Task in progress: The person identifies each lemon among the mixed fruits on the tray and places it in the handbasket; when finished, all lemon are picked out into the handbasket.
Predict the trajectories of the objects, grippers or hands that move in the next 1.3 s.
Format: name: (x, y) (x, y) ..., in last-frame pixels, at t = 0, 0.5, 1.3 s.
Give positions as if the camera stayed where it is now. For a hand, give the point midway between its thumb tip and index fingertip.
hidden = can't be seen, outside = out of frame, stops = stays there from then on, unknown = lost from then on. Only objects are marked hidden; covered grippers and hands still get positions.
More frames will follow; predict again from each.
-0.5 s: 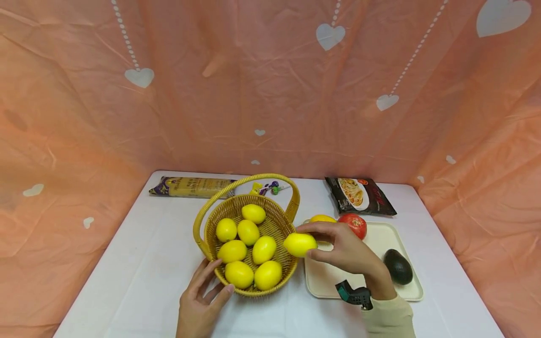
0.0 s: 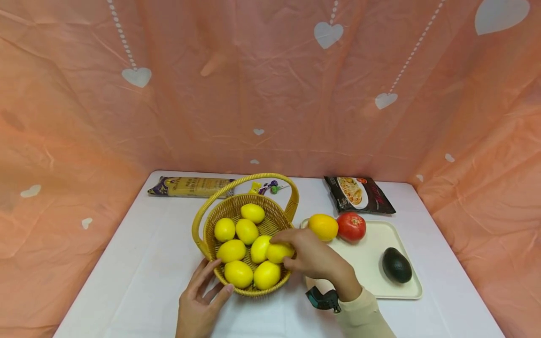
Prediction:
right hand: (274, 250) (275, 252) (285, 237)

